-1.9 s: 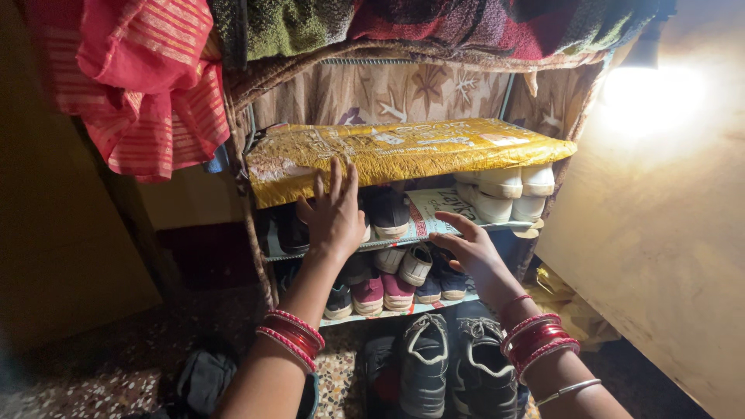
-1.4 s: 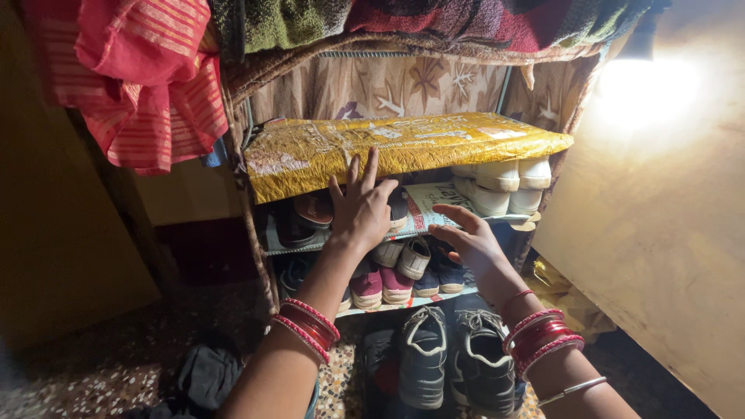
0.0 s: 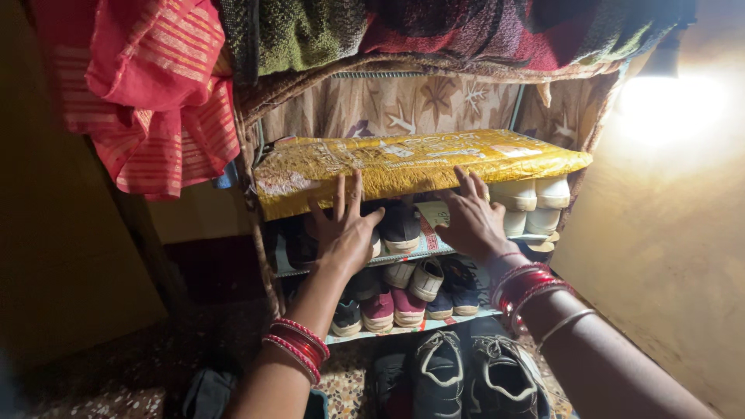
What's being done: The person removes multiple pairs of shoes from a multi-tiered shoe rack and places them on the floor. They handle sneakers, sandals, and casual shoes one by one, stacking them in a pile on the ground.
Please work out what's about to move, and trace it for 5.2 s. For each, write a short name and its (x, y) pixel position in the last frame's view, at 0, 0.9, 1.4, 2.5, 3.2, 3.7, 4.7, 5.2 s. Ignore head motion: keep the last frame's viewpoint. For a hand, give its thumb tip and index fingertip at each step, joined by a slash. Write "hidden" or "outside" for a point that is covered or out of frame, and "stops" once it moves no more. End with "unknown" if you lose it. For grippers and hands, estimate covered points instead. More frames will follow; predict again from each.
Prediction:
left hand: (355, 237)/(382, 215) (323, 209)/(325, 210) (313, 213)/(311, 201) (328, 222)/(321, 203) (335, 220)/(324, 196) (335, 220)/(326, 194) (331, 231)/(330, 209) (334, 229)/(329, 204)
right hand: (438, 231)/(436, 190) (442, 250)/(450, 199) (465, 283)/(477, 237) (451, 292)/(464, 249) (444, 294)/(456, 253) (443, 301)/(455, 258) (445, 237)/(450, 192) (452, 260)/(465, 214)

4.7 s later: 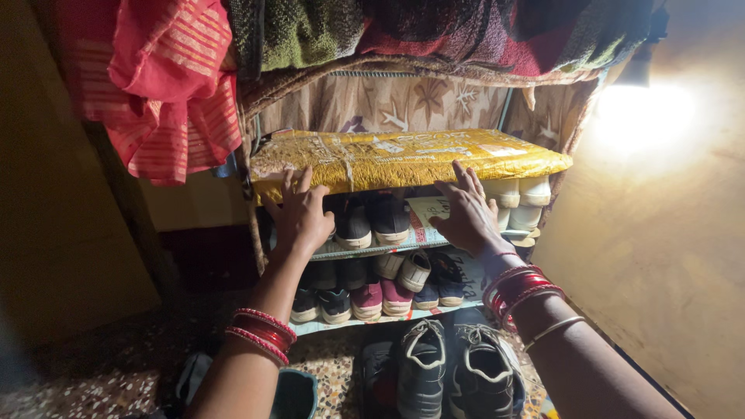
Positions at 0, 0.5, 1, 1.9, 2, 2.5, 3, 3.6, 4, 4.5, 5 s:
black sneaker with white sole: (353, 223) (353, 223) (353, 223) (353, 223) (353, 223) (353, 223) (353, 223) (349, 221) (349, 222) (365, 229) (382, 242)
black sneaker with white sole: (390, 219) (390, 219) (390, 219) (390, 219) (390, 219) (390, 219) (390, 219) (375, 216) (381, 219) (399, 230) (422, 256)
left hand: (326, 217)/(325, 196) (329, 215)/(324, 191) (329, 210)/(325, 186) (347, 208)/(345, 204) (352, 213)/(350, 214) (349, 227)/(349, 221) (352, 239)/(341, 202) (355, 237)/(340, 209) (347, 221)/(345, 209) (365, 226)/(365, 219) (385, 233)/(377, 220)
right hand: (431, 224)/(437, 182) (437, 245)/(450, 203) (434, 259)/(451, 221) (413, 263)/(432, 227) (411, 263)/(429, 230) (404, 269)/(422, 233) (384, 260)/(393, 223) (374, 234)/(372, 197) (379, 222)/(381, 204) (396, 231)/(403, 215) (429, 264)/(438, 248)

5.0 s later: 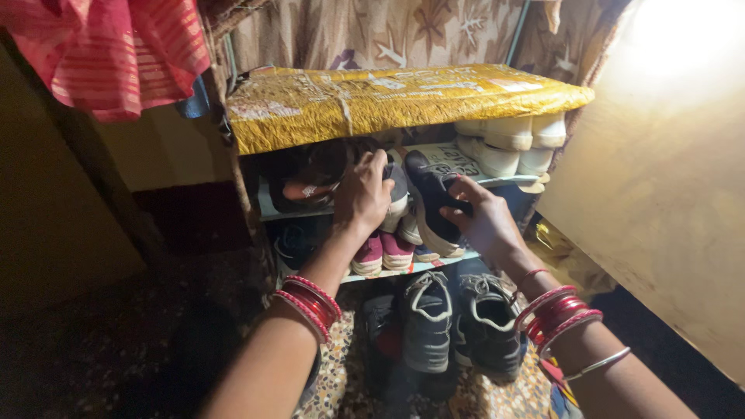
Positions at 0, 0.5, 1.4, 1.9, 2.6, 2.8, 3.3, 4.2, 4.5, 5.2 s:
black sneaker with white sole: (393, 189) (501, 230) (568, 300) (535, 297) (544, 315) (543, 314) (541, 308) (571, 359) stops
black sneaker with white sole: (433, 206) (533, 234) (569, 318) (562, 342) hidden hidden hidden (578, 403) stops
multicolored checked cloth: (568, 323) (568, 323) (568, 323) (568, 323) (590, 396) (578, 394) (563, 274) (495, 302) (431, 327) (343, 361)
left hand: (393, 180)/(383, 165) (487, 202)/(480, 177) (559, 287)/(554, 272) (553, 325)/(555, 311) (544, 356)/(547, 344) (544, 360)/(549, 340) (565, 348)/(547, 328) (440, 313)/(435, 310) (444, 289)/(442, 259) (365, 293)/(363, 285)
right hand: (444, 213)/(455, 195) (533, 223)/(535, 205) (561, 303)/(574, 292) (562, 341)/(567, 335) outside/(564, 414) (564, 388)/(572, 386) (599, 273)/(597, 267) (531, 293)/(518, 273) (441, 288)/(422, 266) (392, 272)/(382, 254)

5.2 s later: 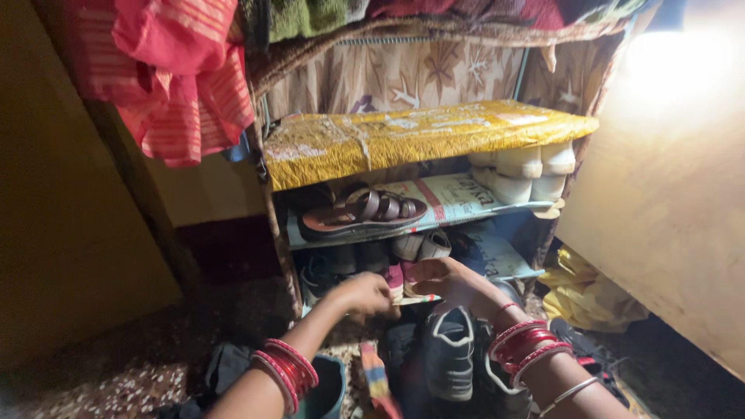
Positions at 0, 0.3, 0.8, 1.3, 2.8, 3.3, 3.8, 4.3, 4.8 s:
brown strappy sandal: (364, 213) (371, 207) (385, 209) (391, 230) (521, 271) (578, 333) (564, 337) (562, 354) (565, 356)
brown strappy sandal: hidden (311, 206) (311, 206) (312, 215) (453, 243) (524, 300) (520, 301) (515, 307) (514, 309)
left hand: (392, 313)/(390, 306) (368, 233)/(368, 218) (403, 217)/(403, 217) (345, 206)/(339, 197) (466, 261)/(442, 225) (543, 322)/(530, 299) (543, 332)/(531, 312) (547, 359)/(523, 333) (533, 342)/(520, 330)
right hand: (415, 290)/(406, 274) (404, 263)/(398, 245) (394, 245)/(407, 204) (396, 248)/(415, 208) (551, 270)/(540, 251) (614, 335)/(613, 316) (595, 344)/(593, 320) (568, 344)/(565, 334) (579, 330)/(573, 323)

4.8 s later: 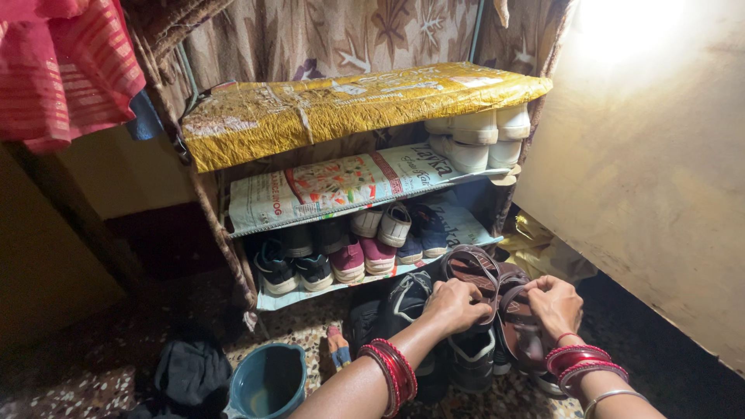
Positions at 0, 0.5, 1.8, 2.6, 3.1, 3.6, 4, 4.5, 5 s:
left hand: (490, 311)/(478, 299) (484, 307)/(475, 294) (466, 248)/(464, 241) (445, 215)/(442, 210) (429, 196)/(426, 204) (411, 191)/(402, 184) (370, 196)/(363, 191) (416, 173)/(407, 163) (444, 149)/(435, 140)
right hand: (535, 293)/(529, 287) (524, 289)/(523, 275) (493, 232)/(488, 226) (466, 204)/(461, 201) (475, 196)/(473, 186) (438, 201)/(436, 189) (426, 210)/(429, 194) (459, 142)/(469, 110) (490, 133)/(503, 99)

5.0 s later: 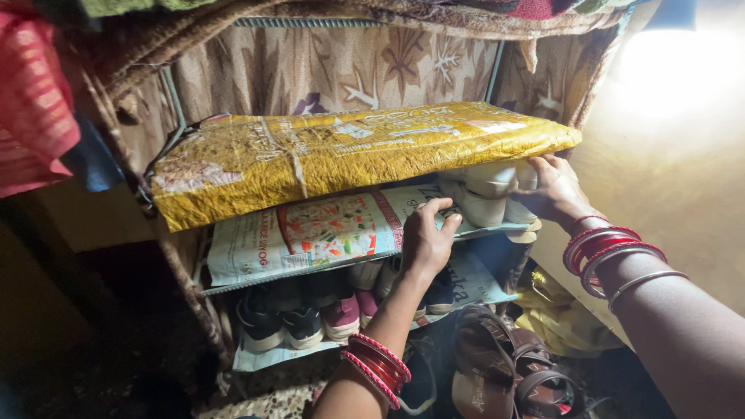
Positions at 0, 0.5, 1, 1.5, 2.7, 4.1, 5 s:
white casual shoe: (487, 178) (496, 176) (495, 187) (452, 208) (488, 365) (473, 357) (472, 337)
white casual shoe: (526, 175) (526, 171) (522, 176) (525, 185) (550, 384) (541, 398) (538, 404)
left hand: (457, 214)/(447, 201) (505, 190)/(496, 155) (498, 185)/(492, 174) (474, 212)/(446, 203) (505, 395)/(502, 339) (484, 399)/(483, 372) (578, 394)/(573, 343)
right hand: (511, 193)/(527, 155) (517, 199)/(536, 144) (517, 192)/(536, 149) (527, 198)/(546, 187) (549, 395)/(564, 381) outside/(531, 388) (526, 406)/(543, 370)

